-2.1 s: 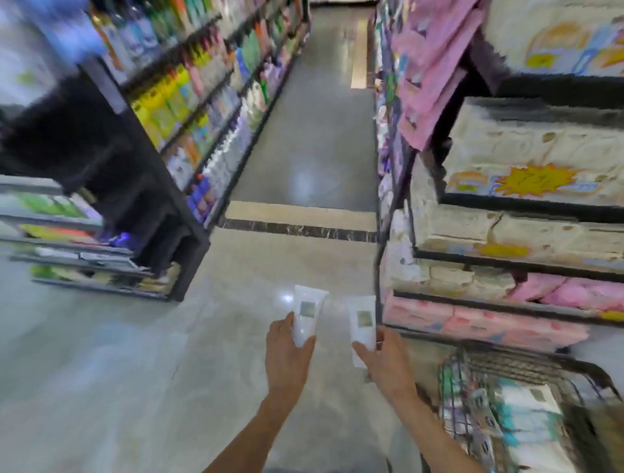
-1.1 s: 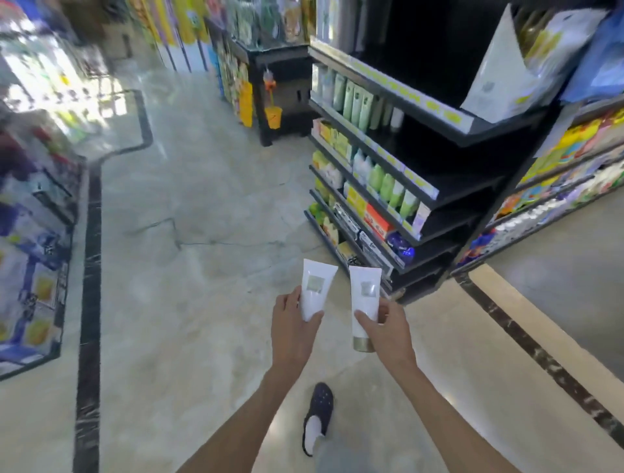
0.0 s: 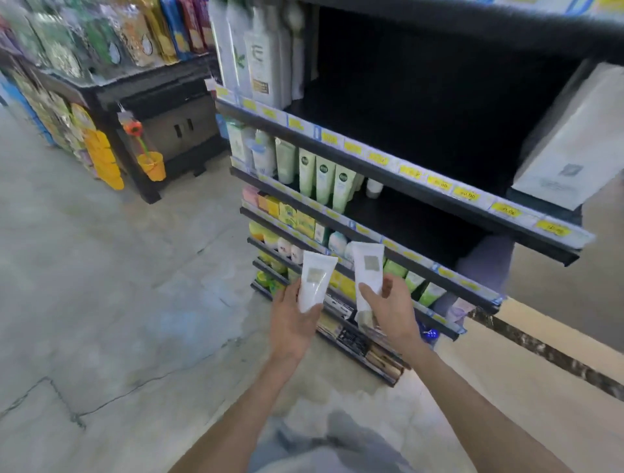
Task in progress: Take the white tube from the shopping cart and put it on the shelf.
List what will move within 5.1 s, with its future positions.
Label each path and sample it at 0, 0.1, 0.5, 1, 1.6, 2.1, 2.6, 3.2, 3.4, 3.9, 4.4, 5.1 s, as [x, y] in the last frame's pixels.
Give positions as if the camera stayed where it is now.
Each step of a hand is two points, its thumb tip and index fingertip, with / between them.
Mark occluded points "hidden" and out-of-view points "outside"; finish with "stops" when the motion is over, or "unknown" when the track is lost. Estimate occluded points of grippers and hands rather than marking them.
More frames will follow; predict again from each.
white tube with gold square label: [369, 278] [364, 264] [370, 216] [367, 197] [367, 195] [370, 191] [360, 186] [360, 186] [360, 186] [360, 186] [360, 186] hidden
white tube with gold square label: [315, 280] [310, 269] [308, 242] [303, 235] [308, 240] [302, 238] [318, 230] [377, 208] [376, 207] [367, 199] stops
left hand: [321, 304]/[303, 282] [313, 294]/[298, 271] [309, 265]/[297, 244] [304, 256]/[294, 238] [311, 262]/[296, 242] [306, 259]/[291, 239] [316, 254]/[304, 233] [323, 237]/[323, 218] [320, 235]/[320, 216] [321, 230]/[324, 204] stops
right hand: [362, 284]/[370, 285] [358, 267]/[368, 270] [362, 218]/[370, 224] [359, 198]/[380, 198] [357, 210]/[375, 204] [364, 200]/[384, 193] [350, 215]/[353, 214] [388, 216]/[400, 211] [387, 214]/[400, 208] [374, 205]/[384, 196] [358, 210]/[377, 200] [363, 203]/[376, 199]

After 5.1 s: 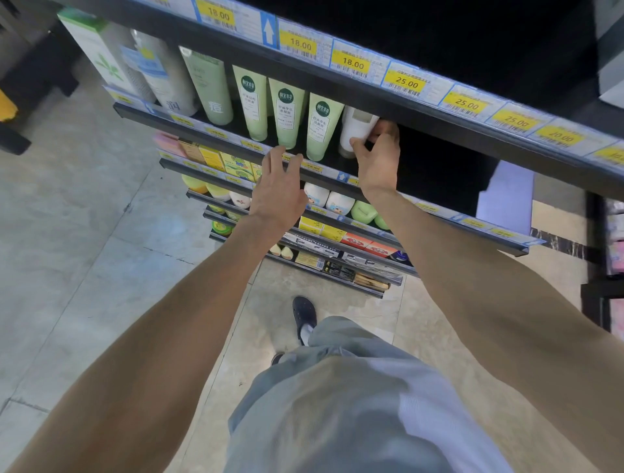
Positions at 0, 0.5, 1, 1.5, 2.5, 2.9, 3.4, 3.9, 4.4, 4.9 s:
left hand: [299, 192]/[295, 153] [296, 191]/[295, 152] [307, 201]/[298, 164] [379, 295]/[380, 252] outside outside outside outside outside outside
right hand: [354, 141]/[371, 130] [353, 132]/[374, 119] [358, 179]/[393, 139] [405, 306]/[449, 266] outside outside outside outside outside outside

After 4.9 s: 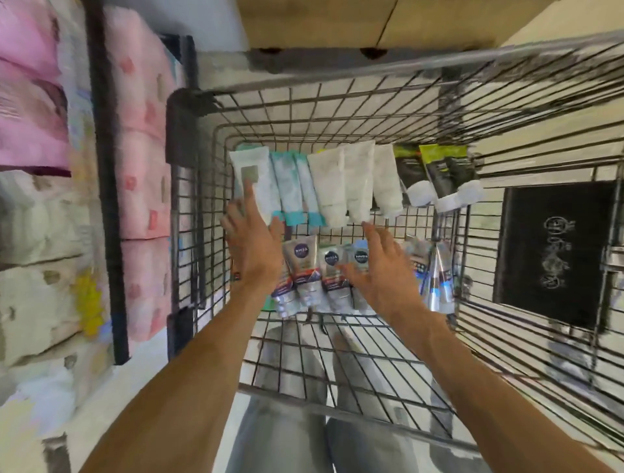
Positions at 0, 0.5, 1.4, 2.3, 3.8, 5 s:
white tube with gold square label: [253, 180] [258, 208] [255, 232] outside outside outside
plain white tube: [329, 185] [328, 182] [341, 211] [304, 369] outside outside
left hand: [278, 218]/[246, 182] [272, 245]/[242, 203] [273, 272]/[231, 229] outside outside outside
right hand: [341, 261]/[367, 223] [324, 215]/[352, 189] [322, 245]/[343, 231] outside/[349, 427] outside outside

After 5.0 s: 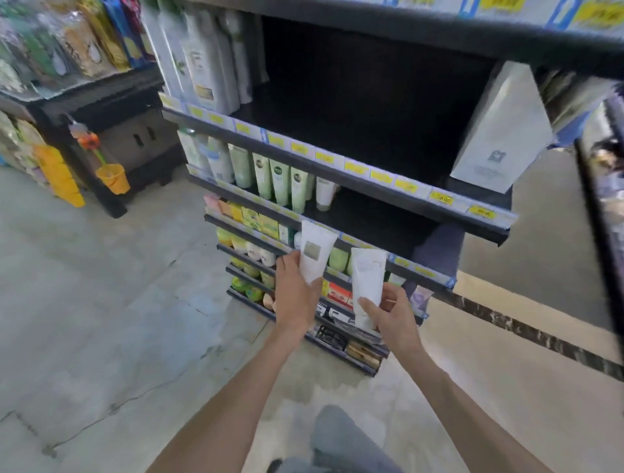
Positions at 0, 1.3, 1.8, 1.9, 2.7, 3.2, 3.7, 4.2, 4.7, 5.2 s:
white tube with gold square label: [314, 252] [317, 194] stops
plain white tube: [368, 284] [350, 233] [353, 228] [353, 224] [353, 219] [355, 206] [357, 200] [356, 188] [355, 189] [349, 196]
left hand: [320, 279]/[300, 254] [323, 213]/[307, 195] [318, 210]/[304, 200] [309, 206]/[297, 197] [298, 206]/[286, 196] [300, 225]/[295, 215] [299, 226]/[294, 214] [297, 227]/[294, 215] [298, 230]/[295, 215] [311, 245]/[307, 222]
right hand: [363, 299]/[378, 287] [344, 250]/[366, 237] [346, 246]/[366, 234] [347, 243]/[367, 231] [347, 237]/[366, 225] [351, 210]/[369, 204] [349, 212]/[366, 208] [349, 191]/[369, 188] [347, 201]/[363, 200] [350, 239]/[374, 218]

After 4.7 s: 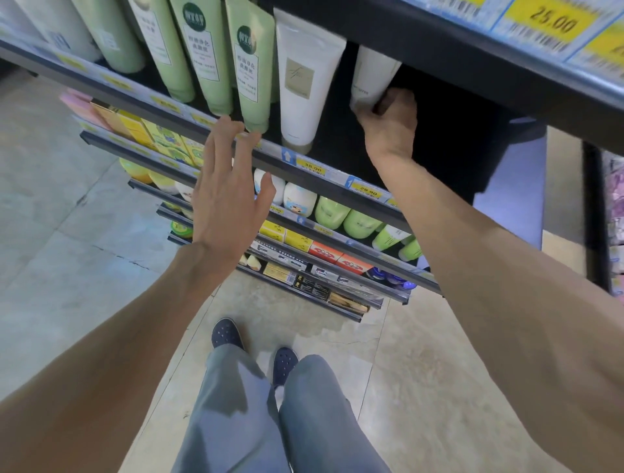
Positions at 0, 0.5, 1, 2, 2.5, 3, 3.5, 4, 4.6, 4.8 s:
left hand: [264, 173]/[254, 138] [298, 215]/[284, 160] [433, 450]/[441, 363] outside outside outside outside outside outside outside
right hand: [355, 105]/[382, 101] [383, 199]/[431, 146] outside/[568, 414] outside outside outside outside outside outside outside

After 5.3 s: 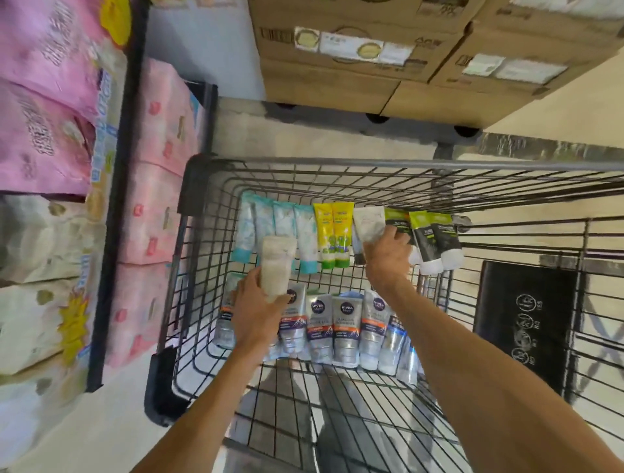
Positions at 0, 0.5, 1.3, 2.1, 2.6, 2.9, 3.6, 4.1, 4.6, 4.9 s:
plain white tube: [277, 265] [281, 266] [290, 343] outside outside outside hidden hidden hidden hidden
plain white tube: [370, 227] [369, 258] [420, 348] outside outside outside hidden hidden hidden hidden
left hand: [295, 295]/[268, 270] [302, 293]/[268, 268] [336, 423]/[269, 370] outside outside outside unknown
right hand: [369, 245]/[387, 236] [356, 274]/[373, 266] [412, 404]/[443, 361] outside outside outside unknown

